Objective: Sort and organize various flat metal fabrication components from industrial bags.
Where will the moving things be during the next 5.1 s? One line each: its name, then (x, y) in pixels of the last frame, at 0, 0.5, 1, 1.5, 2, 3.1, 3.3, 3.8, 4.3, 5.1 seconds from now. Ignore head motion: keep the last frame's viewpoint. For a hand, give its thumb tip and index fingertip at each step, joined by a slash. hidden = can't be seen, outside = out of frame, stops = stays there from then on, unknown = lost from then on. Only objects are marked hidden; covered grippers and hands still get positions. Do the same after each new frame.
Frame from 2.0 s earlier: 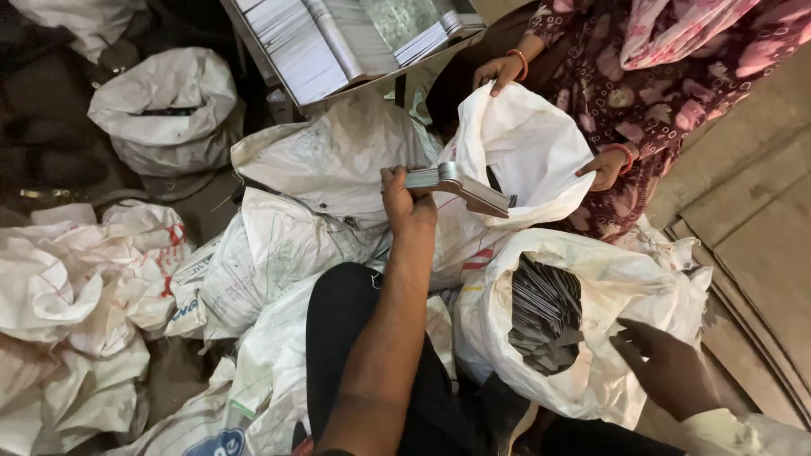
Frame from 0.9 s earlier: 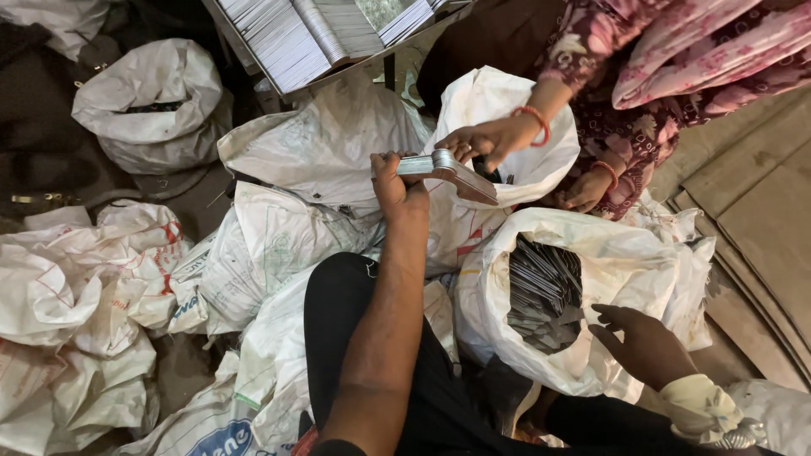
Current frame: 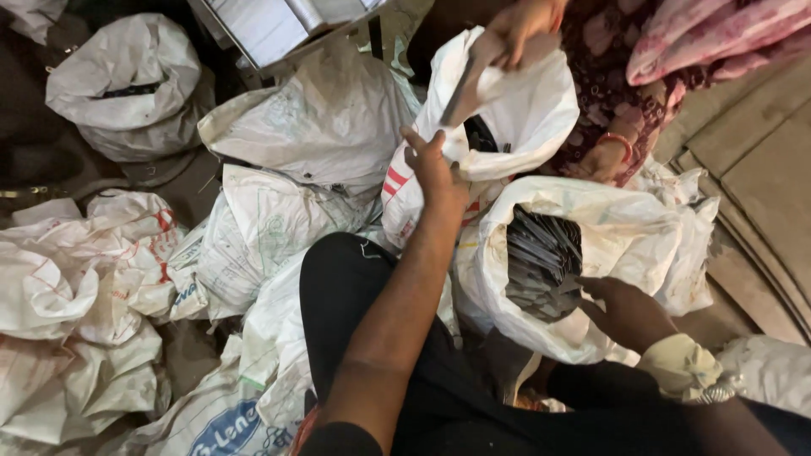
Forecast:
left hand: (439, 136)/(407, 132) (526, 224)/(502, 189) (497, 261)/(484, 254) (501, 252)/(489, 251) (498, 257)/(488, 253) (493, 278)/(492, 262) (491, 276)/(493, 259) (497, 262)/(497, 254) (495, 278)/(498, 257) (505, 264)/(495, 253)
right hand: (581, 306)/(579, 286) (557, 319)/(548, 292) (544, 378)/(529, 338) (540, 305)/(539, 291) (496, 293)/(499, 273) (491, 246)/(497, 244) (496, 244)/(503, 246) (478, 240)/(487, 251) (504, 251)/(512, 253) (517, 290)/(514, 279)

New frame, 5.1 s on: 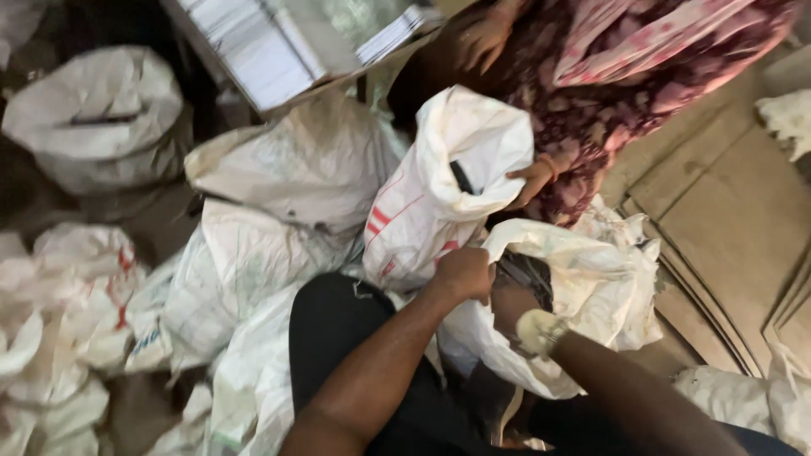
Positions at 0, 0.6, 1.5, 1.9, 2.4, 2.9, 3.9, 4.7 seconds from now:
aligned stack of angled metal plates: (522, 276) (616, 309) (553, 312) (543, 312) (528, 328) (521, 350) (525, 354) (445, 276)
left hand: (490, 287)/(481, 276) (548, 309)/(551, 283) (508, 283)/(526, 280) (521, 308)/(514, 282) (525, 302)/(495, 274) (528, 295)/(519, 282) (544, 293)/(544, 298) (442, 192)/(444, 216)
right hand: (498, 313)/(495, 302) (640, 341)/(636, 331) (571, 320)/(565, 309) (548, 328)/(569, 324) (525, 351)/(548, 323) (524, 384)/(522, 332) (525, 393)/(521, 357) (550, 325)/(548, 314)

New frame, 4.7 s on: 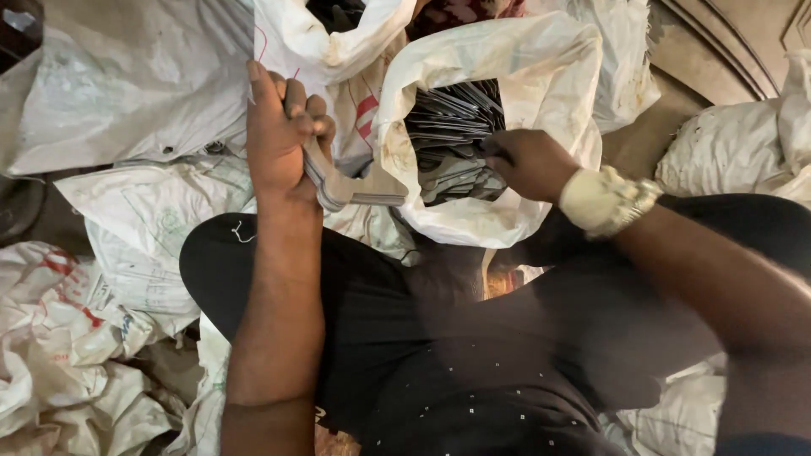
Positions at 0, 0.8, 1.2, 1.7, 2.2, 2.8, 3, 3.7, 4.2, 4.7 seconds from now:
aligned stack of angled metal plates: (324, 177) (324, 178) (328, 167) (374, 183) (376, 180) (390, 180) (388, 179) (398, 195) (404, 185) (401, 191)
small bunch of dark metal plates: hidden hidden hidden hidden (467, 115) (419, 148) (413, 144) (418, 163) hidden hidden
left hand: (253, 68)/(279, 100) (272, 86)/(293, 105) (271, 76)/(308, 80) (339, 92)/(351, 87) (356, 98)/(360, 88) (369, 98)/(382, 100) (382, 108)/(379, 97) (371, 101)/(390, 107) (386, 104)/(379, 93) (369, 113)/(364, 95)
right hand: (491, 161)/(488, 148) (423, 130)/(423, 119) (438, 135)/(435, 123) (427, 156)/(420, 133) (498, 141)/(514, 146) (426, 187)/(446, 193) (422, 194)/(435, 195) (436, 252)/(414, 182) (412, 252)/(418, 173) (411, 263)/(412, 188)

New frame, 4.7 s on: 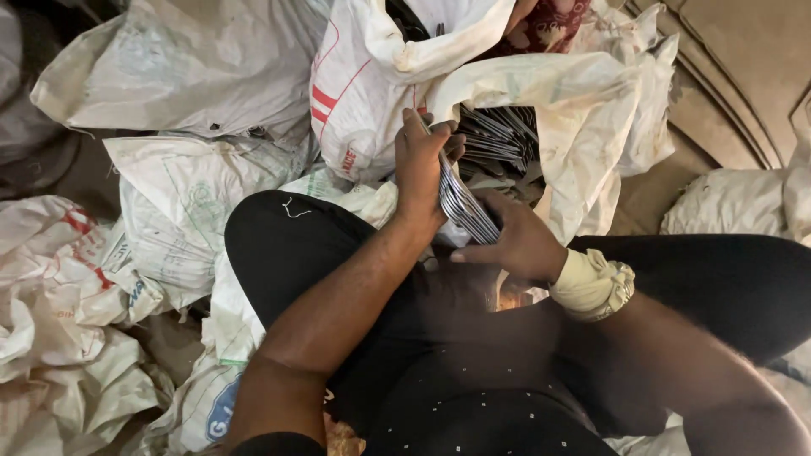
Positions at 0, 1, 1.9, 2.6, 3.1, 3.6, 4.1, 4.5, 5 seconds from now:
aligned stack of angled metal plates: (456, 196) (463, 205) (399, 147) (361, 109) (359, 110) (368, 119) (366, 111) (366, 112) (377, 112)
left hand: (441, 123)/(435, 108) (456, 130)/(452, 124) (355, 85)/(360, 89) (325, 74)/(309, 71) (322, 76)/(311, 75) (335, 82)/(321, 84) (342, 76)/(330, 79) (339, 71)/(331, 78) (352, 72)/(341, 75)
right hand: (459, 262)/(465, 196) (467, 244)/(465, 230) (543, 134)/(536, 132) (492, 149)/(494, 132) (493, 131)/(491, 126) (484, 125)/(483, 120) (491, 136)/(492, 136) (510, 154)/(513, 152) (486, 155)/(487, 139)

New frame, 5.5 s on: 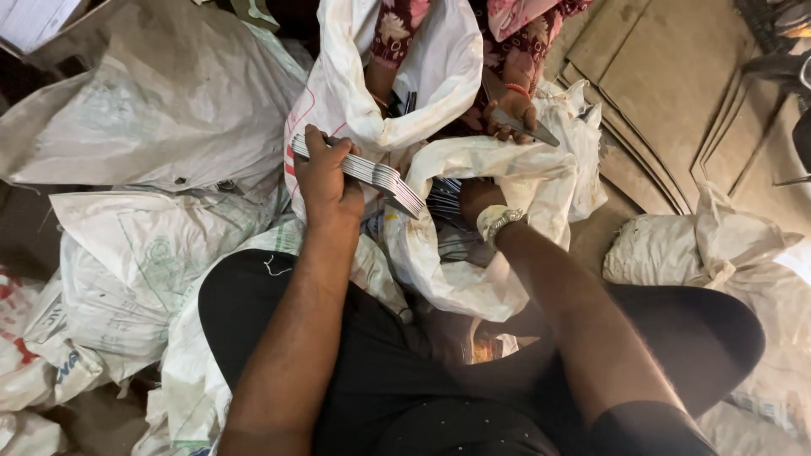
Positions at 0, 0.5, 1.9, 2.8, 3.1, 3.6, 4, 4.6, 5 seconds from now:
aligned stack of angled metal plates: (364, 170) (366, 174) (385, 185) (426, 213) (430, 227) (431, 228) (427, 226) (432, 237) (436, 238)
fanned bunch of grey and rusty metal plates: hidden hidden (457, 186) (537, 180) (519, 182) (471, 198) (448, 207) stops
left hand: (337, 130)/(326, 136) (352, 127)/(346, 123) (378, 136)/(376, 135) (422, 165)/(422, 155) (417, 172)/(432, 166) (424, 172)/(433, 177) (434, 190)/(429, 169) (437, 192)/(430, 180) (435, 186)/(433, 182)
right hand: (465, 194)/(468, 190) (472, 195)/(474, 190) (458, 205)/(477, 201) (551, 224)/(541, 217) (526, 230)/(519, 217) (477, 244)/(479, 233) (452, 258)/(465, 234) (467, 242)/(464, 224) (459, 248)/(457, 231)

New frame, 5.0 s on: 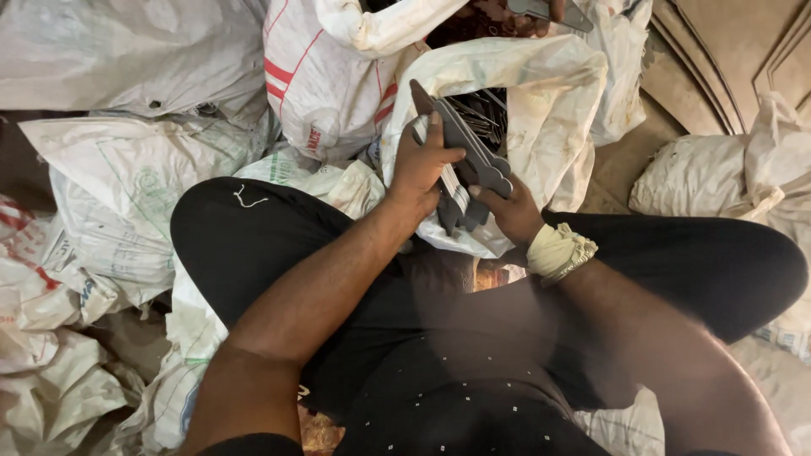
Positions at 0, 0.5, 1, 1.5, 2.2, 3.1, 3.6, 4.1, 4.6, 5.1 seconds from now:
aligned stack of angled metal plates: (449, 181) (451, 174) (405, 115) outside outside outside outside stops
fanned bunch of grey and rusty metal plates: (466, 149) (493, 138) (621, 116) (642, 116) (587, 121) (605, 125) (597, 128) (590, 132) stops
left hand: (446, 121)/(444, 116) (458, 118)/(465, 114) (386, 47)/(386, 45) outside outside outside outside outside outside outside
right hand: (475, 191)/(474, 173) (501, 171)/(506, 161) (637, 155)/(627, 129) (651, 157)/(636, 120) (594, 160)/(588, 154) (606, 167)/(597, 155) (604, 162)/(599, 141) (597, 163)/(591, 145) (591, 166)/(582, 158) (594, 165)/(587, 151)

